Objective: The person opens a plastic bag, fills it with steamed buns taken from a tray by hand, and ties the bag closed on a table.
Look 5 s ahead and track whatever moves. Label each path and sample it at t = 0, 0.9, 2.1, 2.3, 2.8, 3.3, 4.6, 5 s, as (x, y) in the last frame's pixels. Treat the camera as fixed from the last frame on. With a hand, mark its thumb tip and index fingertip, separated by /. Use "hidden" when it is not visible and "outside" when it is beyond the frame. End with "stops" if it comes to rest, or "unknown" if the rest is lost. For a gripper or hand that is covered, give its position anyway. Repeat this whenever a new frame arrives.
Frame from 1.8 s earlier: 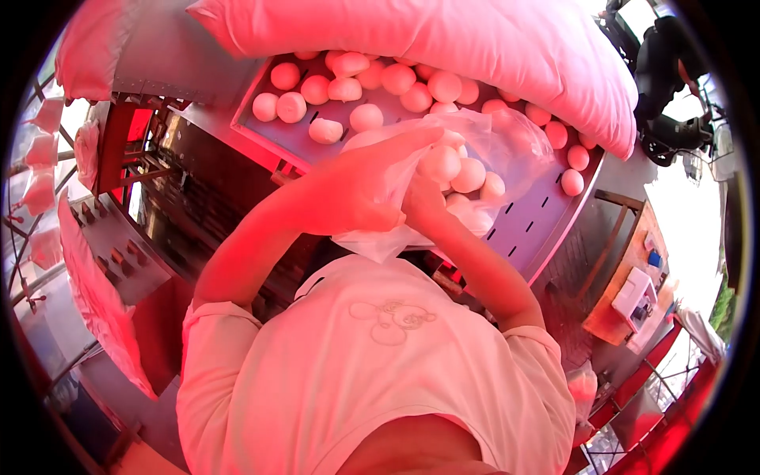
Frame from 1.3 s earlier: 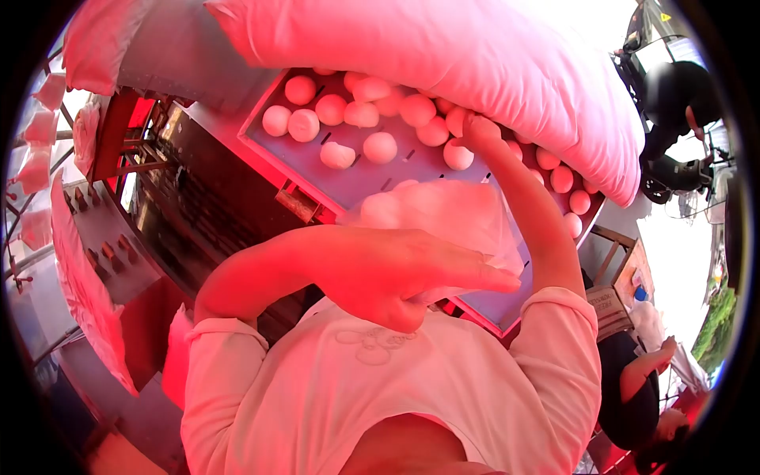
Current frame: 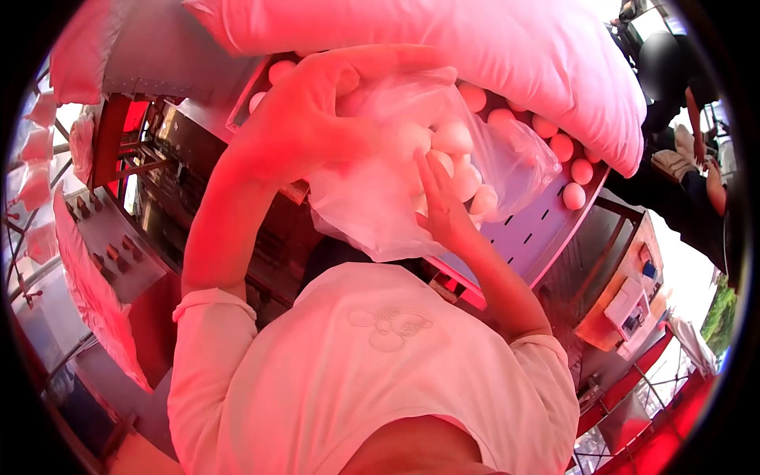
clear plastic bag: (422, 166) (334, 118) (384, 160) (369, 162) (319, 163) (308, 156) (311, 168) (292, 159)
round steamed bun: (324, 135) (324, 135) (324, 135) (324, 135) (324, 135) (324, 135) (324, 135) (334, 67)
round steamed bun: (365, 122) (365, 122) (365, 122) (365, 122) (365, 122) (365, 122) (327, 126) (346, 83)
round steamed bun: hidden (340, 100) (340, 100) (340, 100) (340, 100) (346, 61) hidden hidden
round steamed bun: hidden (383, 93) (383, 93) (383, 93) (378, 97) (349, 77) hidden hidden
left hand: (384, 144)/(437, 59) (318, 192)/(379, 129) (342, 224)/(379, 144) (314, 250)/(371, 188) (311, 254)/(368, 198) (296, 211)/(344, 137) (327, 244)/(386, 182) (300, 218)/(358, 142)
right hand: (408, 202)/(418, 154) (395, 40)/(390, 30) (379, 241)/(369, 230) (430, 229)/(419, 226) (381, 104)/(365, 89) (351, 74)/(357, 60) (324, 130)/(305, 119) (347, 82)/(326, 57)

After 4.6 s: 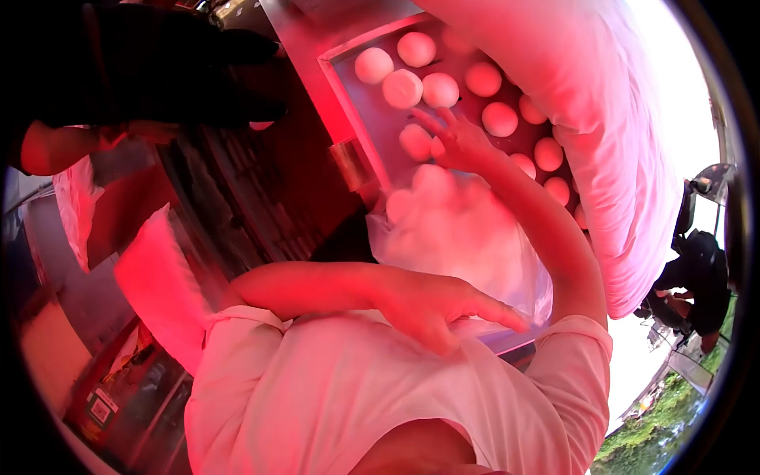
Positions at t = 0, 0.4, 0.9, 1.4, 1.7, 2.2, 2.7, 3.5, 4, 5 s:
clear plastic bag: (457, 243) (480, 263) (546, 344) (553, 339) (549, 306) (554, 312) (543, 319) (466, 198) (502, 307) (464, 214)
round steamed bun: (403, 89) (403, 89) (403, 89) (403, 89) (403, 89) (403, 89) (403, 89) (403, 89) (403, 89) (438, 87)
round steamed bun: (441, 90) (441, 90) (441, 90) (441, 90) (441, 90) (441, 90) (441, 90) (441, 90) (441, 90) (464, 96)
round steamed bun: (416, 141) (494, 102) (505, 243) hidden hidden hidden hidden hidden hidden hidden
round steamed bun: (442, 147) (506, 140) (496, 279) hidden hidden hidden hidden hidden hidden hidden
round steamed bun: hidden hidden (543, 193) (543, 193) (543, 193) (621, 243) hidden hidden hidden hidden
round steamed bun: hidden hidden hidden (548, 220) (548, 220) (600, 276) hidden hidden hidden hidden
round steamed bun: (483, 80) (483, 80) (483, 80) (483, 80) (483, 80) (483, 80) (483, 80) (479, 77) (519, 255) hidden
round steamed bun: (500, 119) (500, 119) (500, 119) (500, 119) (500, 119) (500, 119) (500, 119) (488, 110) (516, 300) hidden
left hand: (448, 345)/(521, 318) (468, 347)/(542, 295) (528, 341)/(573, 264) (518, 346)/(566, 306) (460, 361)/(524, 331) (541, 307)/(580, 243) (534, 319)/(576, 293) (481, 283)/(529, 225) (518, 298)/(561, 233) (449, 267)/(506, 251)
right hand: (436, 148)/(423, 121) (507, 140)/(509, 99) (495, 294)/(532, 263) (478, 393)/(477, 374) (542, 216)/(561, 193) (598, 245)/(614, 219) (516, 317)/(526, 289) (475, 73)/(481, 62) (516, 289)/(536, 236) (439, 95)/(447, 77)

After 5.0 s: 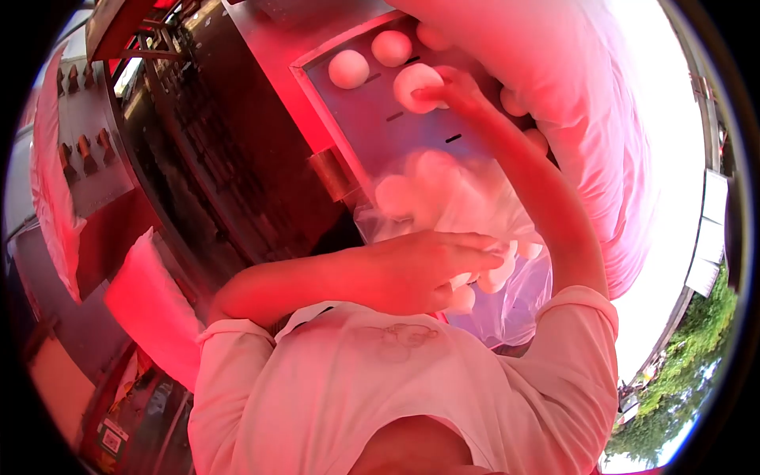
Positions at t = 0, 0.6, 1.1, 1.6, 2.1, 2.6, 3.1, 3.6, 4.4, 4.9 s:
clear plastic bag: (457, 226) (518, 322) (504, 290) (522, 342) (490, 279) (434, 204) (528, 303) (546, 293) (470, 155) (486, 185)
round steamed bun: (348, 69) (348, 69) (348, 69) (348, 69) (348, 69) (350, 65) (531, 307) hidden hidden hidden
round steamed bun: (391, 49) (391, 49) (391, 49) (391, 49) (391, 49) (385, 43) (542, 263) hidden hidden hidden
round steamed bun: (418, 88) (485, 298) hidden hidden hidden hidden hidden hidden hidden hidden
round steamed bun: (444, 95) (535, 330) hidden hidden hidden hidden hidden hidden hidden hidden
left hand: (447, 282)/(503, 260) (507, 300)/(556, 245) (526, 264)/(564, 233) (593, 280)/(595, 286) (440, 274)/(497, 245) (418, 283)/(476, 235) (516, 302)/(565, 231) (498, 311)/(538, 246) (463, 216)/(507, 176) (460, 233)/(501, 180)
right hand: (419, 96)/(426, 76) (472, 311)/(498, 288) (522, 333)/(540, 320) (461, 380)/(481, 356) (520, 168)/(529, 135) (356, 82)/(359, 50) (528, 316)/(551, 269) (545, 160)/(544, 168) (499, 41)/(501, 29) (499, 61)/(495, 33)

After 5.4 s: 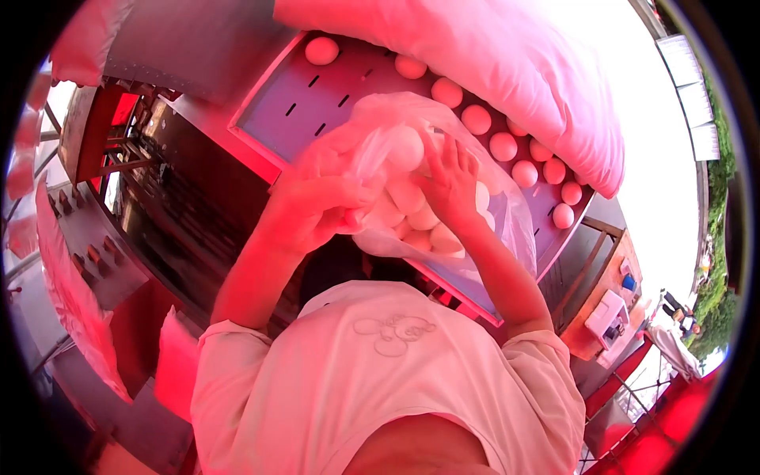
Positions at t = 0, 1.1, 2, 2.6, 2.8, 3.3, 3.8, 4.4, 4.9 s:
clear plastic bag: (427, 184) (355, 106) (462, 204) (428, 143) (436, 149) (516, 227) (507, 177) (504, 171) (443, 198)
round steamed bun: (525, 173) (525, 173) (525, 173) (525, 173) (525, 173) (525, 173) (526, 170) (557, 203) hidden
round steamed bun: (553, 171) (553, 171) (553, 171) (553, 171) (553, 171) (553, 171) (553, 171) (567, 179) hidden
left hand: (365, 190)/(394, 121) (319, 170)/(364, 126) (408, 194)/(420, 126) (380, 188)/(404, 129) (396, 178)/(418, 123) (462, 204)/(468, 138) (447, 169)/(438, 102) (446, 158)/(445, 101) (386, 223)/(402, 138)
right hand: (421, 171)/(432, 130) (435, 75)/(438, 69) (454, 241)/(447, 212) (470, 124)/(485, 118) (486, 117)/(498, 116) (415, 233)/(433, 203) (513, 163)/(536, 167) (566, 181)/(574, 176) (495, 171)/(503, 160)

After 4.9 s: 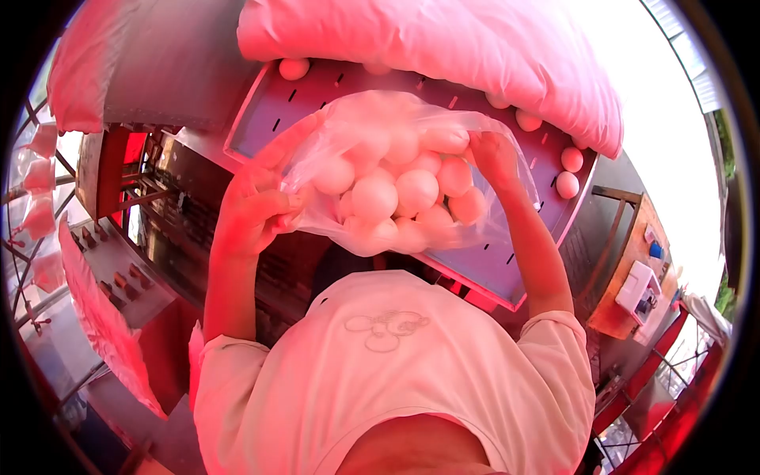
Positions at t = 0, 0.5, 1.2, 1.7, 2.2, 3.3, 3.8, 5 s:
clear plastic bag: (398, 176) (442, 191) (472, 156) (473, 165) (439, 139) (442, 182) (417, 230) (448, 222)
round steamed bun: (568, 184) (568, 184) (561, 181) (451, 141) hidden hidden hidden hidden
round steamed bun: (572, 158) (572, 158) (571, 155) (478, 200) hidden hidden hidden hidden
round steamed bun: (528, 120) (528, 120) (528, 120) (528, 120) (528, 120) (459, 146) hidden hidden
left hand: (299, 197)/(316, 124) (352, 122)/(357, 135) (398, 188)/(378, 112) (423, 174)/(416, 100) (349, 166)/(359, 114) (382, 196)/(397, 109) (350, 244)/(366, 160) (436, 234)/(450, 222)
right hand: (466, 144)/(476, 132) (520, 204)/(536, 169) (564, 155)/(580, 150) (461, 185)/(459, 127) (524, 128)/(536, 125) (463, 162)/(465, 123) (434, 246)/(461, 208) (392, 271)/(439, 223)

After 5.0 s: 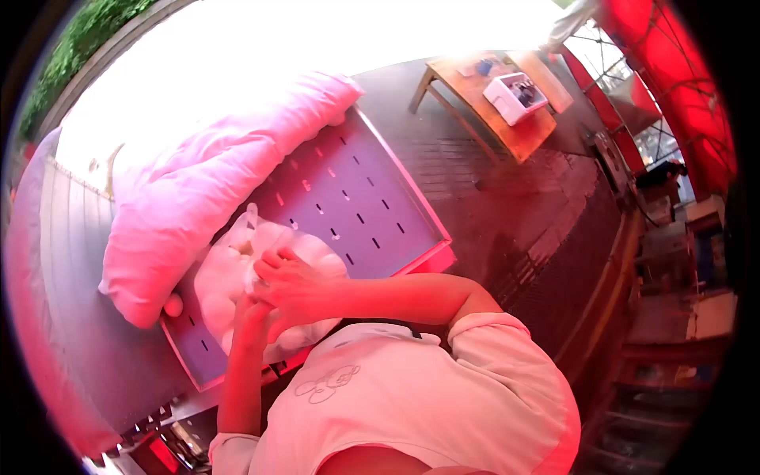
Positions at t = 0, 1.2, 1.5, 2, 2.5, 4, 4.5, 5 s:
clear plastic bag: (267, 285) (304, 441) (311, 435) (321, 448) (329, 440) (613, 183) (619, 158) (619, 126)
white quilt: (208, 178) (241, 182) (273, 215) (251, 259) (275, 243) (250, 122) stops
left hand: (272, 296)/(276, 282) outside outside outside outside (612, 149)/(613, 151) (618, 146)/(617, 147) (615, 114)/(616, 114)
right hand: (276, 336)/(261, 292) (372, 187)/(374, 194) (298, 310)/(292, 299) (281, 350)/(259, 334) (429, 255)/(433, 239) (569, 286)/(568, 291) (576, 250)/(574, 255) (608, 188)/(606, 190)

